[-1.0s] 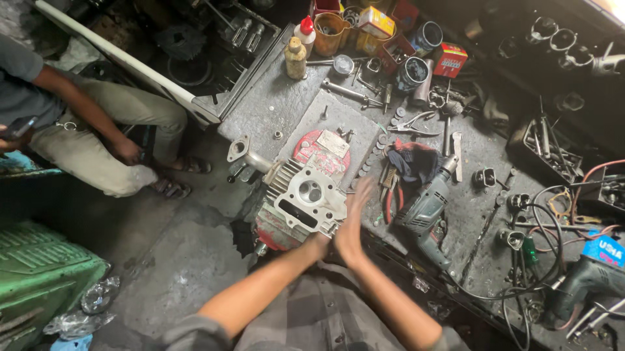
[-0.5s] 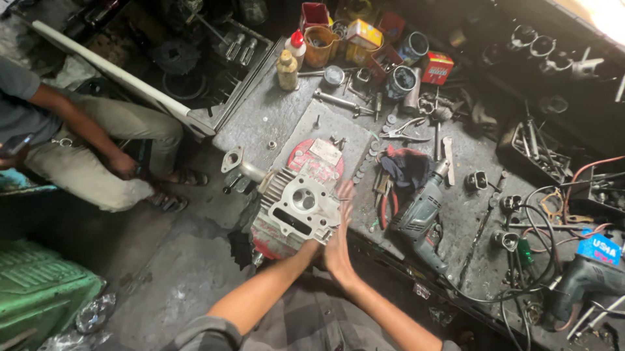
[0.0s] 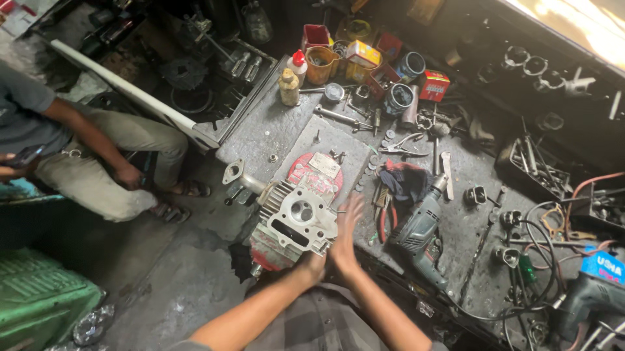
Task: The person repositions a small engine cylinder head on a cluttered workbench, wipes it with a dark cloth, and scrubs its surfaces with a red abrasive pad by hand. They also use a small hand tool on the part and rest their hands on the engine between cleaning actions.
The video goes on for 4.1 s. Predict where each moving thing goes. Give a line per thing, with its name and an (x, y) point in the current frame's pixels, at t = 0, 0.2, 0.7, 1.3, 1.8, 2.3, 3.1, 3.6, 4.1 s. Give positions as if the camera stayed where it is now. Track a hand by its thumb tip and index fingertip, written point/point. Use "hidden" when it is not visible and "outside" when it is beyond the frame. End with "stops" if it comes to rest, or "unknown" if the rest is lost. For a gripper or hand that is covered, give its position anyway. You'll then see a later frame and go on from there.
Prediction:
right hand: (332, 217)/(353, 194) (341, 212)/(356, 191) (334, 220)/(350, 199) (340, 212)/(364, 194) (335, 218)/(361, 198) (329, 225)/(348, 200) (330, 221)/(348, 198) (340, 217)/(356, 197) (345, 212)/(363, 194)

